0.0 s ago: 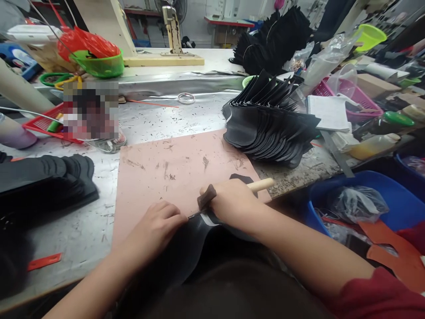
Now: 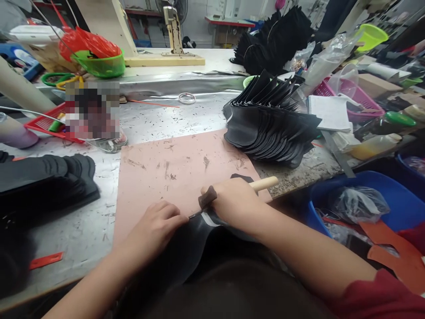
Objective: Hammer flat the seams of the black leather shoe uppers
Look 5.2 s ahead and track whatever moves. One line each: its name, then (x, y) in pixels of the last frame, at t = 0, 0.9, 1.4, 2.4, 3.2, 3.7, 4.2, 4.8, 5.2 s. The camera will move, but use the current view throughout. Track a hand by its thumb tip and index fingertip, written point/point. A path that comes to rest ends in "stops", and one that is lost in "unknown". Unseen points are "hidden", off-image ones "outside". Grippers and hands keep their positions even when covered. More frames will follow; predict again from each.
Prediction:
hammer with wooden handle: (229, 192) (207, 206) (199, 207) (175, 213) hidden hidden (262, 171) (264, 176) (269, 173)
black leather shoe upper: (193, 241) (175, 258) (173, 262) (171, 270) (233, 228) hidden (105, 157) stops
black leather shoe upper: hidden hidden hidden hidden hidden hidden hidden (247, 122) (191, 92)
left hand: (180, 220)/(188, 223) (158, 233)/(170, 236) (145, 239)/(160, 241) (119, 264)/(142, 253) (224, 275)/(217, 241) unknown
right hand: (209, 202)/(207, 207) (189, 216)/(187, 221) (179, 222)/(177, 228) (156, 231)/(158, 235) unknown

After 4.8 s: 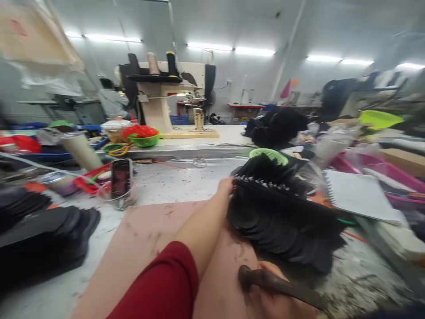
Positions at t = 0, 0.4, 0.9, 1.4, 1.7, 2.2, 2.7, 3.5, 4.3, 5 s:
hammer with wooden handle: (279, 285) (285, 285) (294, 285) (279, 301) (276, 298) (277, 298) (265, 309) outside (257, 293) (248, 298)
black leather shoe upper: (256, 197) (191, 182) outside outside outside outside outside outside outside outside
left hand: (235, 174)/(233, 175) (193, 176)/(190, 186) outside (218, 317)/(223, 306) (220, 316)/(228, 310) (218, 315)/(224, 315) outside outside (205, 307)/(210, 310) (190, 315)/outside

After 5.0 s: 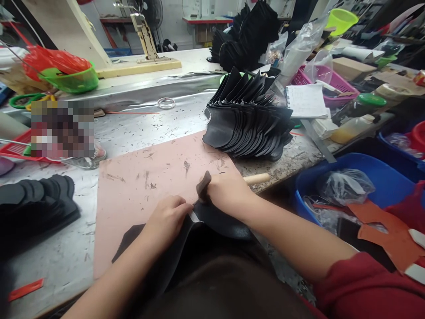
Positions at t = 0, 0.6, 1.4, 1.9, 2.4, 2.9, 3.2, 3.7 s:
hammer with wooden handle: (224, 183) (220, 186) (213, 189) (201, 197) (189, 208) (175, 212) (171, 211) (157, 214)
black leather shoe upper: (193, 229) (189, 228) (183, 234) (175, 246) (170, 258) (164, 259) stops
left hand: (186, 207)/(193, 209) (178, 212)/(186, 214) (168, 218)/(178, 219) (159, 224)/(169, 226) (145, 233)/(157, 236) (133, 241)/(143, 245) (126, 243)/(138, 246) (109, 265)/(132, 254)
right hand: (207, 191)/(207, 194) (200, 190)/(199, 195) (191, 197)/(192, 200) (184, 208)/(184, 214) (172, 217)/(171, 220) (160, 223)/(158, 225) (156, 224)/(154, 226) (141, 223)/(142, 226)

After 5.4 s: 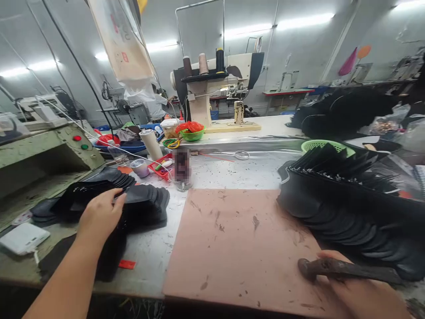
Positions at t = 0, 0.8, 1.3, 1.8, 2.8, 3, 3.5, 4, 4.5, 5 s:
hammer with wooden handle: hidden (335, 260) (338, 258) (336, 254) (313, 234) (308, 237) (303, 245) (300, 251) (293, 259) (290, 266)
black leather shoe upper: (120, 202) (171, 189) stops
black leather shoe upper: hidden (312, 186) (259, 165) (272, 297) (272, 302) (271, 299) (269, 301) (267, 305) (263, 313) (252, 315)
left hand: (128, 195)/(130, 192) (292, 162)/(287, 163) (262, 161)/(264, 166) (268, 267)/(267, 270) (261, 253)/(267, 253) (262, 252)/(266, 254) (256, 257)/(260, 261) (252, 263)/(256, 268) (247, 270)/(252, 277) (236, 278)/(245, 285)

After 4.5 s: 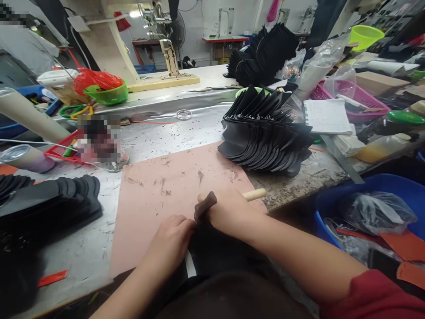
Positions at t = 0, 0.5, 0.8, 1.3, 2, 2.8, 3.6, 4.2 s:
hammer with wooden handle: (224, 201) (222, 208) (218, 212) (230, 191) (222, 202) (216, 205) (193, 216) (186, 216)
black leather shoe upper: (206, 253) (198, 259) (197, 261) (197, 237) (195, 242) (186, 252) (165, 268) (158, 272)
left hand: (191, 228)/(197, 230) (181, 239)/(191, 240) (177, 244)/(189, 243) (190, 220)/(197, 222) (184, 224)/(191, 227) (174, 230)/(181, 234) (154, 241)/(163, 245) (142, 246)/(152, 251)
right hand: (210, 208)/(208, 213) (204, 217)/(202, 221) (203, 220)/(200, 223) (213, 201)/(211, 202) (207, 208)/(207, 213) (199, 215)/(199, 220) (178, 229)/(175, 232) (170, 232)/(169, 235)

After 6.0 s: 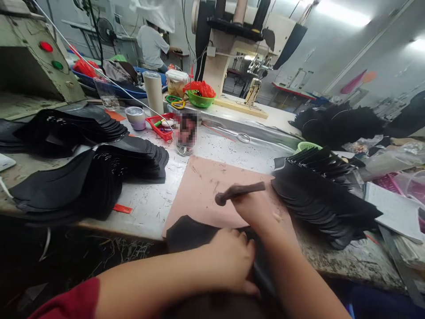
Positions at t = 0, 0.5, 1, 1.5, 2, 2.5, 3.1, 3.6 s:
hammer with wooden handle: (244, 191) (301, 225) (302, 218) (294, 220) (296, 223) (324, 235) (305, 229) (310, 224)
black leather shoe upper: (212, 241) (202, 193) (188, 132) stops
black leather shoe upper: hidden hidden hidden (295, 174) (277, 146) (264, 244) (254, 256) (258, 255)
right hand: (237, 197)/(229, 196) (292, 229)/(285, 224) (291, 218)/(283, 212) (292, 219)/(282, 208) (290, 219)/(283, 213) (309, 229)/(300, 226) (294, 223)/(285, 223) (293, 219)/(287, 223)

